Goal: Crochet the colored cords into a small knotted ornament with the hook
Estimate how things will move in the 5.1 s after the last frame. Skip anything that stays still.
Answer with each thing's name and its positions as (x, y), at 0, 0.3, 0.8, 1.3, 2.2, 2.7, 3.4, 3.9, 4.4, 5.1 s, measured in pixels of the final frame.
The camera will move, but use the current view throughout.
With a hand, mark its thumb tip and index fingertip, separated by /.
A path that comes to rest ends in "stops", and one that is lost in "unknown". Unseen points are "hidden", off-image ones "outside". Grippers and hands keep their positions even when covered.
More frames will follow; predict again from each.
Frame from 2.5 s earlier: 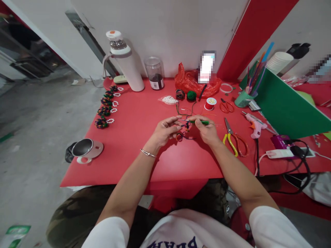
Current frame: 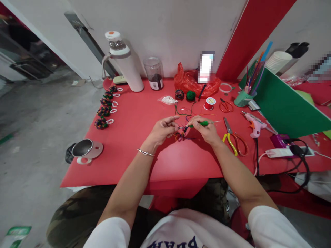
green-handled crochet hook: (202, 124) (201, 125) (197, 129) (191, 138) (201, 125) (198, 130) (199, 129) (205, 125) (196, 130) (198, 131)
left hand: (180, 129)/(180, 118) (179, 129)/(179, 117) (180, 127)/(178, 116) (178, 122)/(174, 112) (178, 129)/(179, 118) (182, 125)/(178, 115) (179, 125)/(179, 115) (178, 130)/(179, 122) (182, 126)/(180, 116) (180, 126)/(181, 117)
right hand: (192, 122)/(188, 126) (191, 122)/(187, 126) (185, 127)/(182, 129) (181, 132)/(178, 128) (190, 124)/(184, 127) (186, 127)/(180, 126) (187, 131)/(182, 126) (193, 127)/(188, 126) (185, 127)/(180, 125) (187, 132)/(182, 127)

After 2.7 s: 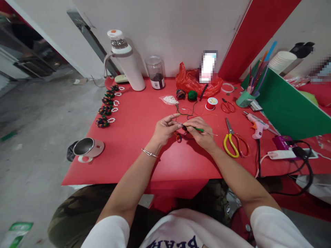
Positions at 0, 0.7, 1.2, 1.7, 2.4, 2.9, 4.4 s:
green-handled crochet hook: (199, 130) (201, 129) (206, 126) (198, 130) (200, 131) (205, 127) (208, 125)
right hand: (187, 127)/(182, 126) (189, 131)/(183, 126) (195, 128)/(190, 126) (186, 127)/(181, 125) (188, 132)/(183, 127) (192, 130)/(188, 126) (195, 127)/(190, 125)

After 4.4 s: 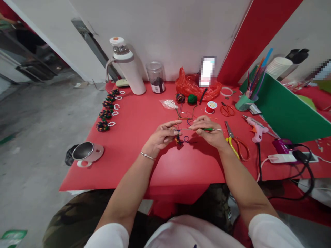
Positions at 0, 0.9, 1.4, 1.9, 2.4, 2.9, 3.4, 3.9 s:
green-handled crochet hook: (208, 130) (196, 129) (187, 124) (185, 122) (183, 121) stops
multicolored crocheted cord piece: (178, 139) (184, 138) (183, 131) (184, 130) (185, 127) stops
left hand: (178, 133)/(181, 122) (188, 132)/(183, 129) (181, 128)/(175, 126) (179, 126)/(173, 126) (176, 125)/(172, 125) stops
right hand: (196, 131)/(191, 129) (186, 127)/(184, 128) (186, 132)/(186, 127) (188, 131)/(188, 128) (195, 127)/(193, 120) (195, 127)/(193, 119) (195, 127)/(197, 124) (194, 128)/(195, 125)

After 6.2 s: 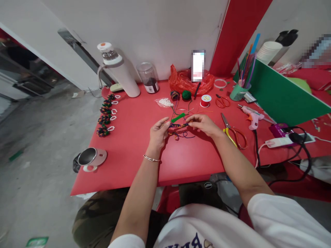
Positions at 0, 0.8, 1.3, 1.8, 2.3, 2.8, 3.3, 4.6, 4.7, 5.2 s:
green-handled crochet hook: (178, 117) (180, 119) (188, 125) (188, 124) (188, 124) (193, 125) (188, 129) (194, 124) stops
multicolored crocheted cord piece: (178, 125) (176, 130) (181, 131) (181, 130) (181, 130) (181, 130) (178, 129) (180, 132) stops
left hand: (172, 122)/(169, 119) (173, 122)/(170, 119) (178, 126)/(175, 118) (178, 127)/(174, 117) (177, 125)/(174, 118) (177, 126)/(174, 118) (177, 125)/(171, 115) (177, 133)/(176, 122) stops
right hand: (188, 124)/(186, 122) (186, 124)/(186, 118) (180, 122)/(183, 127) (184, 119)/(183, 125) (183, 121)/(183, 126) (180, 123)/(182, 126) (180, 126)/(176, 123) (186, 121)/(184, 126) stops

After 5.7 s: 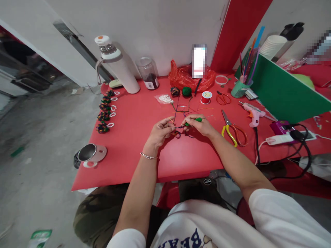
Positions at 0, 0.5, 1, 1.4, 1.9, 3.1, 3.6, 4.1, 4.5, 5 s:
left hand: (176, 128)/(175, 118) (176, 128)/(175, 118) (178, 129)/(176, 118) (180, 128)/(178, 117) (180, 127)/(177, 116) (177, 124)/(176, 116) (174, 122)/(173, 117) (172, 121)/(170, 114) (178, 125)/(170, 109) (179, 126)/(170, 109)

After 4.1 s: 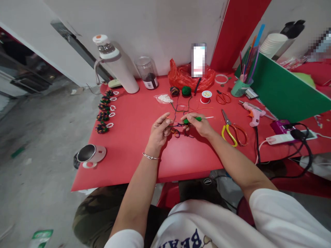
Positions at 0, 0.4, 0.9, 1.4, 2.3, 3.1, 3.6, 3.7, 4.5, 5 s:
left hand: (171, 121)/(169, 114) (178, 125)/(170, 109) (179, 125)/(169, 109) (178, 127)/(169, 109) (180, 127)/(170, 109) (174, 120)/(167, 110) (173, 120)/(163, 109) (174, 120)/(160, 109) stops

